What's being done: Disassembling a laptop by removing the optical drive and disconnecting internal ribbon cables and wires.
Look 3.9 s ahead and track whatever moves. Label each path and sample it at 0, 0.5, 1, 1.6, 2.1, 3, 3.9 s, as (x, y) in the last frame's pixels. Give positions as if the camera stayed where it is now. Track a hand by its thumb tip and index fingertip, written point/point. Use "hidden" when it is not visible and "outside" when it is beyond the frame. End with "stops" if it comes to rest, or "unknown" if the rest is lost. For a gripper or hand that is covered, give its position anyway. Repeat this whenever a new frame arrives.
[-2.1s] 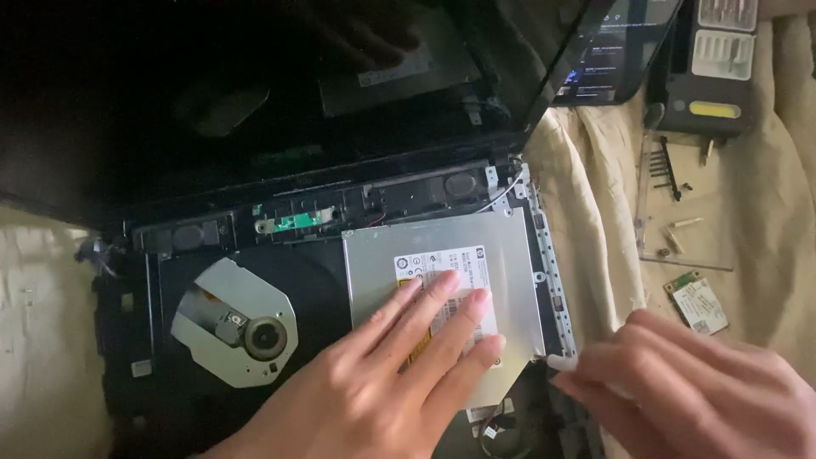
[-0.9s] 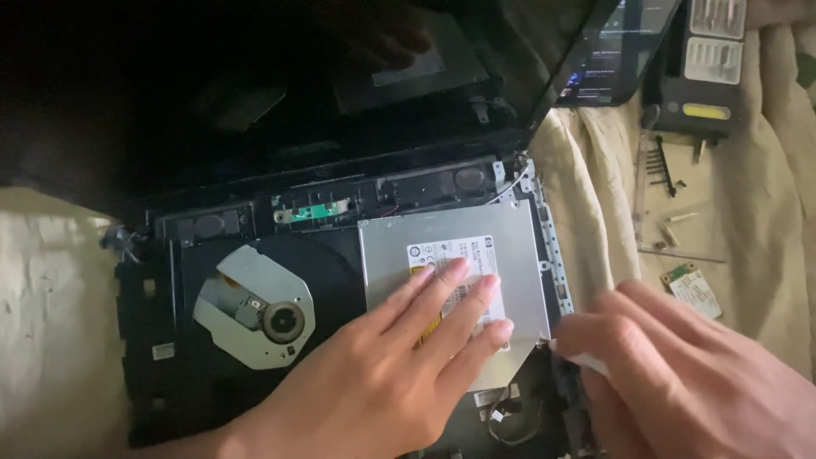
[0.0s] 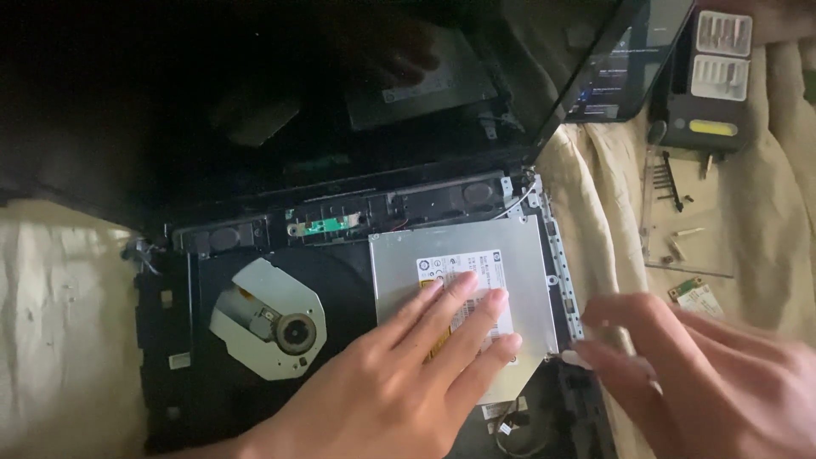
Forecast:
white precision screwdriver: (578, 360) (577, 357) (580, 349) (586, 351) (579, 348) (566, 341) outside
left hand: (496, 401)/(509, 341) (498, 394)/(510, 334) (493, 381)/(505, 334) (474, 382)/(508, 341) (447, 391)/(489, 335) (501, 386)/(523, 346) (605, 330)/(588, 305)
right hand: (578, 354)/(595, 331) (585, 374)/(569, 359) (588, 340)/(586, 340) (583, 358)/(557, 332) (559, 360)/(568, 339) (542, 360)/(555, 345) (792, 229)/(786, 212)

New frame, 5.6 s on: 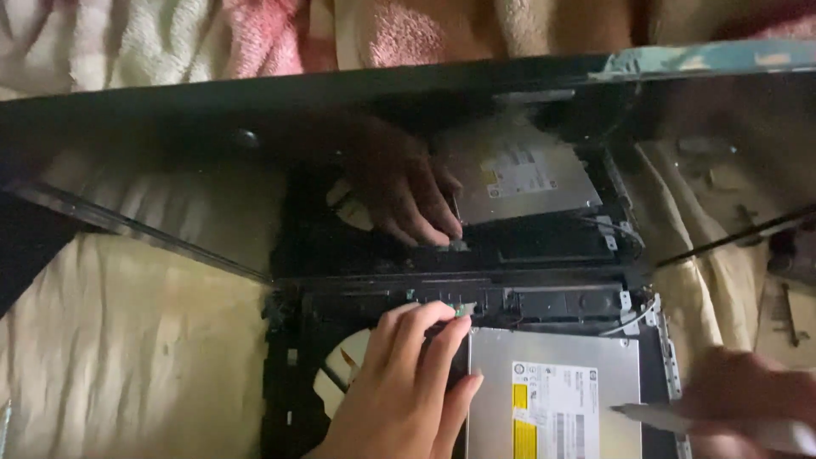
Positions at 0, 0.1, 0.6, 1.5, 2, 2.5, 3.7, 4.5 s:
white precision screwdriver: (669, 418) (631, 399) (527, 347) (526, 341) (490, 362) (551, 369) (571, 416) (561, 393)
left hand: (478, 385)/(468, 329) (479, 387)/(465, 331) (474, 393)/(456, 331) (476, 390)/(459, 334) (471, 389)/(463, 333) (476, 363)/(496, 343) (494, 369)/(495, 329) (492, 363)/(493, 327)
right hand: (670, 429)/(677, 416) (641, 394)/(648, 382) (504, 347)/(512, 334) (500, 342)/(513, 333) (472, 371)/(453, 341) (473, 366)/(463, 303) (487, 365)/(471, 354) (477, 379)/(473, 336)

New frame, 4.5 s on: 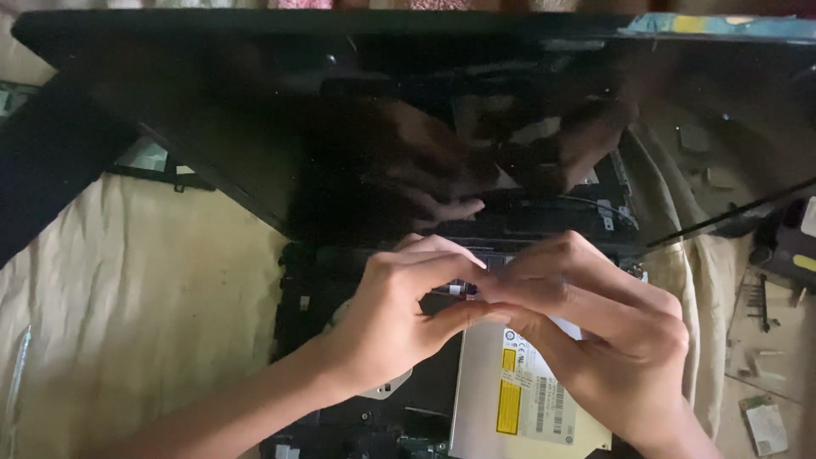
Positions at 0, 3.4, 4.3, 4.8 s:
labeled metal drive cover: (532, 389) (532, 389) (593, 395) (576, 406)
left hand: (497, 310)/(500, 279) outside/(517, 305) (452, 421)/(461, 303) (460, 440)/(463, 298)
right hand: (486, 314)/(486, 277) (652, 349)/(592, 309) outside/(552, 307) unknown

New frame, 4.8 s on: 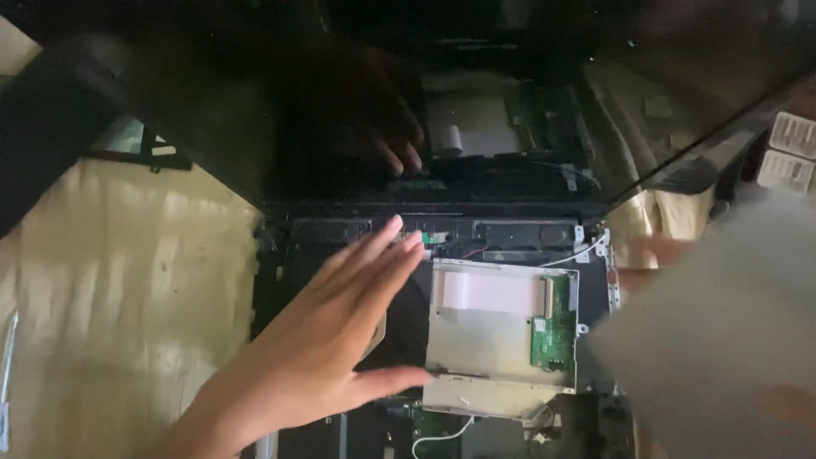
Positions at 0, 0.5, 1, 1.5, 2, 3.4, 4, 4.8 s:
labeled metal drive cover: (525, 346) (488, 351) (308, 324) (215, 317) (118, 307) stops
optical drive with open tray: (427, 329) (427, 329) (427, 329) (427, 329) (427, 329) (432, 308) (435, 283) (446, 288)
left hand: (421, 383)/(415, 247) (401, 319)/(395, 305) (276, 252)/(280, 272) (155, 244)/(184, 234) unknown

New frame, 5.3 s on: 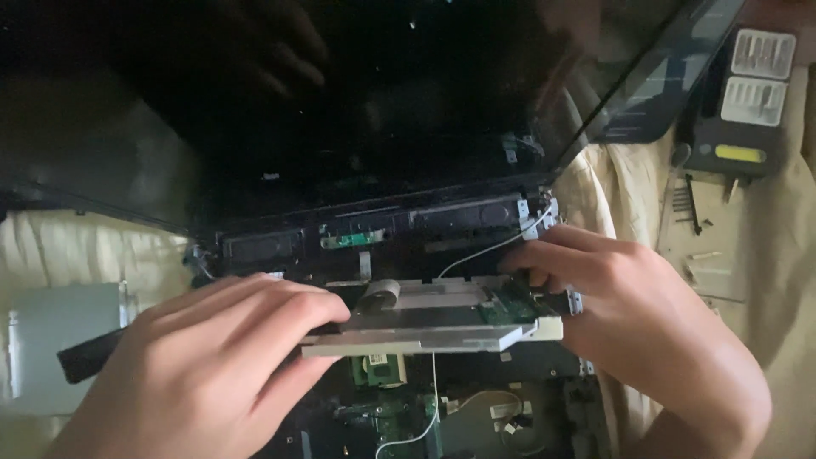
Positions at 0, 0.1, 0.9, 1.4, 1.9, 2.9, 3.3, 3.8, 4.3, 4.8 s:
optical drive with open tray: (363, 321) (363, 314) (345, 248) (394, 357) (401, 352) (368, 346) stops
left hand: (331, 344)/(332, 322) (334, 336)/(331, 312) (348, 281)/(330, 199) (392, 407)/(382, 326) (437, 386)/(438, 317) (452, 339)/(418, 285) (478, 351)/(480, 307) (500, 344)/(494, 302) (496, 363)/(484, 320) (512, 397)/(487, 323)
right hand: (613, 321)/(513, 270) (590, 311)/(502, 275) (502, 296)/(527, 298) (549, 320)/(497, 298) (556, 315)/(510, 279) (559, 327)/(546, 297) (573, 348)/(562, 302) (566, 353)/(555, 298) (553, 320)/(558, 282) (586, 294)/(566, 261)

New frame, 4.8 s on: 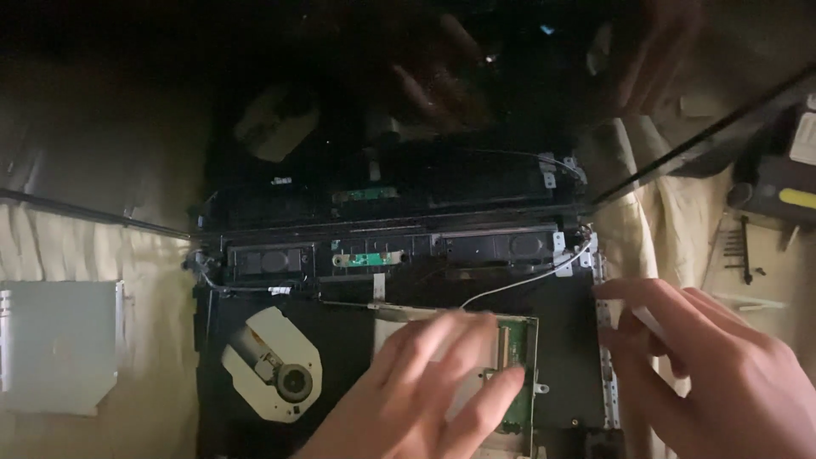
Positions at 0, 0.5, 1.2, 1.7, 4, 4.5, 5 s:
white precision screwdriver: (650, 321) (648, 307) (670, 317) (665, 307) hidden (760, 338) (771, 331)
optical drive with open tray: (372, 370) (372, 370) (365, 398) (382, 373) (385, 332) (395, 328) (408, 275)
left hand: outside/(511, 373) (491, 441)/(514, 377) outside (500, 267)/(435, 304) (503, 433)/(508, 314) (492, 387)/(512, 314) (518, 227)/(468, 220)
right hand: (616, 337)/(597, 298) (640, 334)/(610, 290) (655, 308)/(662, 293) (652, 297)/(660, 296) unknown

